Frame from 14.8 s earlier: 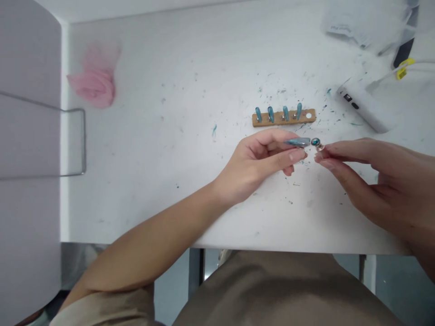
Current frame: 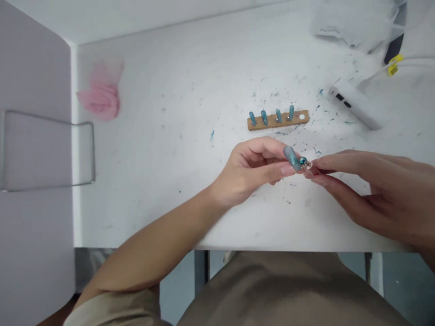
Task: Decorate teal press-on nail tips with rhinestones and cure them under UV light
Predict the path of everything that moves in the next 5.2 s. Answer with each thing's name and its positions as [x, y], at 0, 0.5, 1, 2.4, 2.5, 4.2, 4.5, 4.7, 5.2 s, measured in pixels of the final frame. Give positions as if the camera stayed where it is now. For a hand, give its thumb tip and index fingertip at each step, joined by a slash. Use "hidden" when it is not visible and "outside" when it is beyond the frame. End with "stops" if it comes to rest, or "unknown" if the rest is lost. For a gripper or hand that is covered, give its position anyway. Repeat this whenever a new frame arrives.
teal nail tip on metal stand: [292, 158] [292, 159] [293, 159] [260, 130] [258, 127] [272, 136] [277, 138] [279, 136] [330, 72]
rose-gold nail art wand: hidden hidden [314, 167] [316, 156] [313, 162] [306, 168] stops
white handheld UV lamp: [355, 107] [355, 107] [355, 107] [355, 107] [355, 107] [363, 102] [421, 76] outside outside
left hand: [300, 168]/[291, 167] [300, 170]/[287, 169] [298, 171]/[289, 168] [282, 145]/[270, 139] [283, 142]/[270, 135] [288, 147]/[277, 134] [292, 147]/[283, 138] [298, 145]/[287, 138] [349, 83]/[329, 92]

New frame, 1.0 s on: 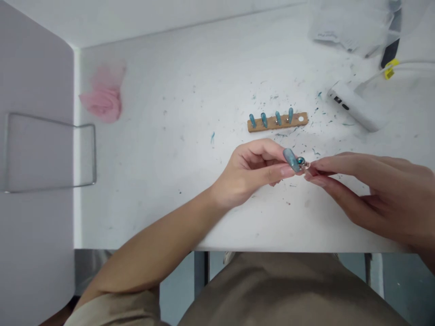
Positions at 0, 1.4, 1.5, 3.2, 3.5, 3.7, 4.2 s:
teal nail tip on metal stand: [292, 160] [260, 132] [257, 129] [272, 138] [276, 140] [279, 138] [327, 77]
rose-gold nail art wand: [313, 168] [315, 157] [312, 163] [305, 169] stops
white handheld UV lamp: [353, 108] [353, 108] [353, 108] [360, 104] [415, 80] outside outside
left hand: [297, 173]/[288, 169] [281, 147]/[270, 141] [282, 144]/[269, 137] [287, 149]/[277, 136] [291, 149]/[282, 140] [297, 147]/[286, 140] [346, 87]/[326, 96]
right hand: [320, 171]/[309, 172] [312, 159]/[316, 162] [308, 163]/[307, 164] [356, 122]/[368, 114] unknown

